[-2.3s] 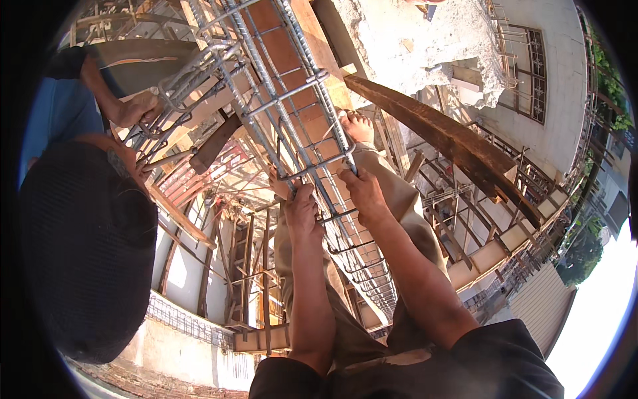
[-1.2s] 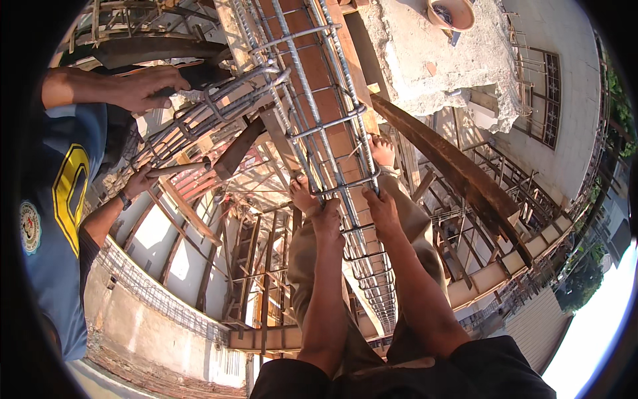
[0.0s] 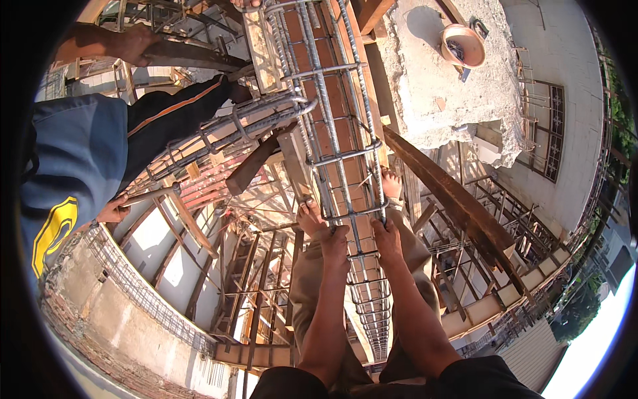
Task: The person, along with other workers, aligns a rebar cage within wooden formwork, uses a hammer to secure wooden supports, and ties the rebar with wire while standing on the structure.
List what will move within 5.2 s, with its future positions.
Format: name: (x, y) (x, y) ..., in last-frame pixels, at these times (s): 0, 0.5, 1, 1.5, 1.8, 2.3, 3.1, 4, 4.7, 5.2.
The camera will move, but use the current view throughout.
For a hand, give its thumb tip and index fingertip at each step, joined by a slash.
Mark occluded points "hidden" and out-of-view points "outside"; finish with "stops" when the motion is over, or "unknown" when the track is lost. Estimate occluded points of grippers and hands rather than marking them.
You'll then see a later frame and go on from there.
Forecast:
long steel rebar cage: (346, 175) (357, 163) (336, 151) (332, 153) (327, 154) (313, 158) (300, 153) (322, 176) stops
left hand: (346, 228)/(343, 227) (350, 225)/(348, 227) (340, 226)/(338, 227) (338, 225)/(333, 233) (333, 225)/(332, 227) (331, 222)/(329, 224) (315, 217)/(314, 218) outside outside outside
right hand: (372, 222)/(376, 228) (383, 222)/(387, 214) (515, 266)/(522, 246) (426, 74)/(419, 55) (445, 152)/(436, 128) (488, 292)/(491, 260) (487, 286)/(478, 271) (459, 288)/(459, 269) (448, 288)/(446, 272) (449, 40)/(449, 39)

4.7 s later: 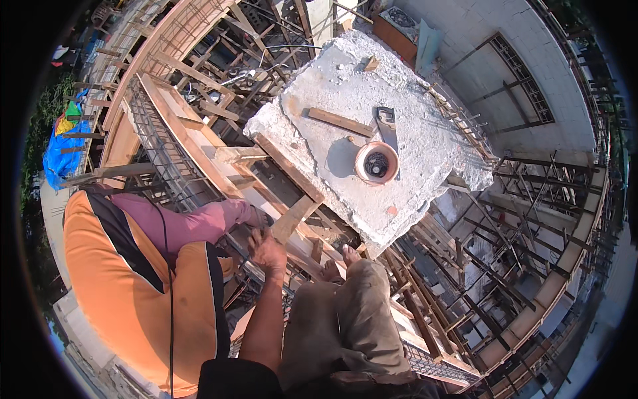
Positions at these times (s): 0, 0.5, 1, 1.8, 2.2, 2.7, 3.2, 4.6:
long steel rebar cage: (254, 274) (254, 274) (254, 274) (254, 274) (254, 274) (254, 274) (254, 274) (338, 319)
long wooden beam: (289, 168) (289, 168) (289, 161) (389, 225) (355, 264) (357, 262) (358, 260) (371, 265)
left hand: (276, 239)/(269, 228) (266, 253)/(256, 255) (290, 275)/(281, 279) (290, 243)/(280, 250) (395, 352)/(393, 366) (389, 362)/(390, 366) (397, 358)/(398, 361) (358, 330)/(362, 325)
right hand: (398, 361)/(396, 353) (359, 182)/(361, 175) (309, 191)/(316, 177) (425, 173)/(408, 163) (385, 216)/(363, 216) (387, 218)/(362, 217) (389, 214)/(368, 211) (416, 220)/(395, 213)

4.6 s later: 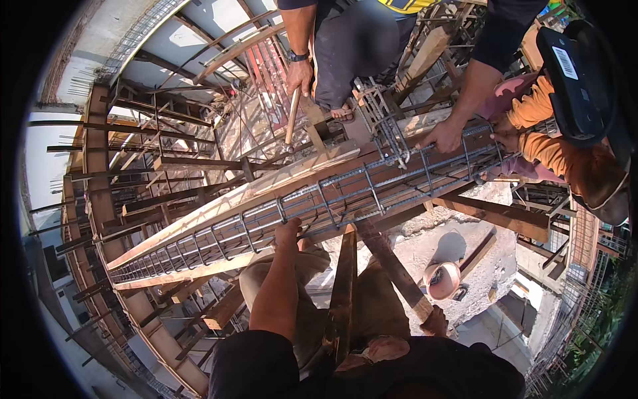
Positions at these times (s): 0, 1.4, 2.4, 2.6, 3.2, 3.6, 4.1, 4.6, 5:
long steel rebar cage: (334, 199) (327, 201) (340, 183) stops
long wooden beam: (394, 269) (375, 213) (365, 210) stops
left hand: (297, 218)/(298, 223) (292, 220)/(292, 223) (357, 346)/(355, 326) (324, 346)/(345, 336) (330, 307)/(338, 311) (328, 301)/(337, 304) (318, 297)/(325, 297) (316, 305)/(325, 310) (309, 310)/(317, 310)
right hand: (422, 325)/(434, 307) (390, 282)/(404, 266) (423, 262)/(427, 258) (436, 278)/(438, 273) (462, 291)/(458, 290) (474, 294)/(474, 291) (470, 296)/(471, 289) (469, 302)/(470, 298) (462, 313)/(462, 310)

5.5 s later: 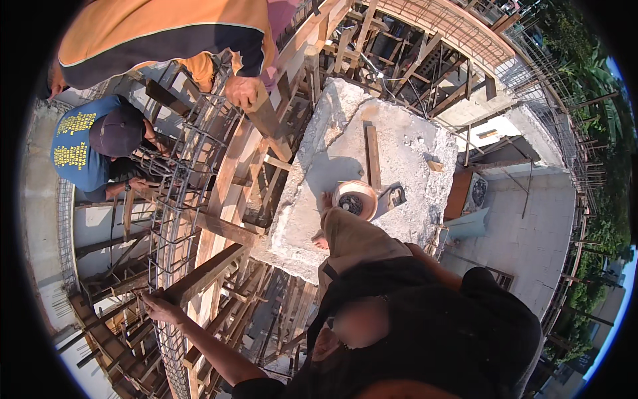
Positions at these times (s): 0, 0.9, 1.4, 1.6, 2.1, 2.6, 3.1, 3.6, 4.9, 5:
short wooden beam: (373, 157) (373, 157) (373, 157) (373, 157) (373, 157) (373, 157) (372, 145) (371, 147) (76, 187) (68, 180)
left hand: (142, 292)/(156, 292) (147, 294)/(159, 294) (153, 305)/(163, 305) (150, 310)/(162, 315) (146, 302)/(148, 312) (188, 229)/(178, 237) (174, 232)/(166, 240) (154, 312)/(154, 317) (148, 150)/(113, 149) (145, 172)/(120, 167)
right hand: (396, 252)/(397, 250) (390, 214)/(391, 213) (391, 207)/(391, 207) (392, 219)/(391, 219) (389, 209)/(391, 211) (380, 177)/(388, 178) (370, 174)/(381, 167) (383, 164)/(382, 153) (114, 142)/(91, 124) (105, 128)/(90, 109)

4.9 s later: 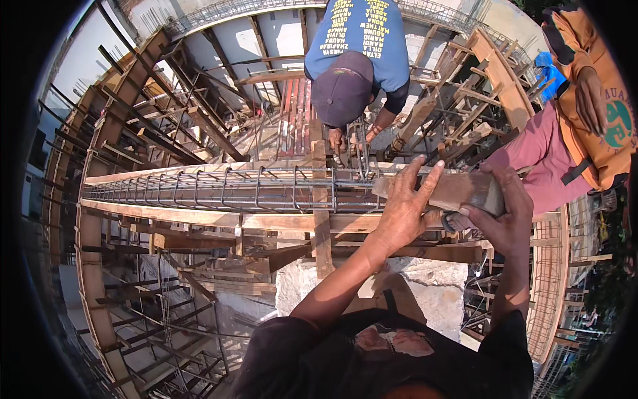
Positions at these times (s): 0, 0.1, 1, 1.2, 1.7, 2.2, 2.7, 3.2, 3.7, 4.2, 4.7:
short wooden beam: (439, 190) (441, 166) (405, 140) (395, 146) (392, 150) (325, 129) stops
left hand: (435, 217)/(435, 173) (415, 221)/(416, 186) (236, 227)/(234, 234) (232, 231)/(230, 237) (233, 235)/(231, 237) (236, 233)/(232, 236) (245, 235)/(243, 237) (273, 238)/(269, 231) (273, 240)/(270, 237) (267, 238)/(265, 234) (256, 231)/(254, 230)
right hand: (466, 212)/(483, 168) (466, 172)/(482, 135) (421, 115)/(426, 111) (410, 119)/(413, 122) (397, 122)/(401, 122) (439, 111)/(438, 107) (429, 248)/(431, 243) (406, 285)/(418, 293) (404, 301)/(418, 300) (434, 261)/(442, 260) (441, 243)/(449, 249)

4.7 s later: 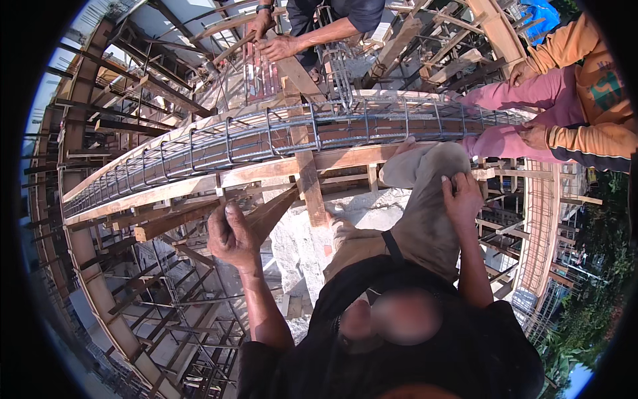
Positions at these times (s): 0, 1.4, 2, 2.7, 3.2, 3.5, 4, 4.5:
left hand: (231, 203)/(229, 201) (232, 193)/(231, 194) (234, 191)/(234, 195) (222, 196)/(224, 195) (216, 190)/(219, 192) (209, 187)/(214, 189) (203, 187)/(210, 191) (201, 186)/(204, 185)
right hand: (446, 179)/(455, 185) (454, 161)/(465, 165) (457, 160)/(469, 166) (472, 157)/(473, 160) (465, 160)/(469, 162) (461, 160)/(465, 157) stops

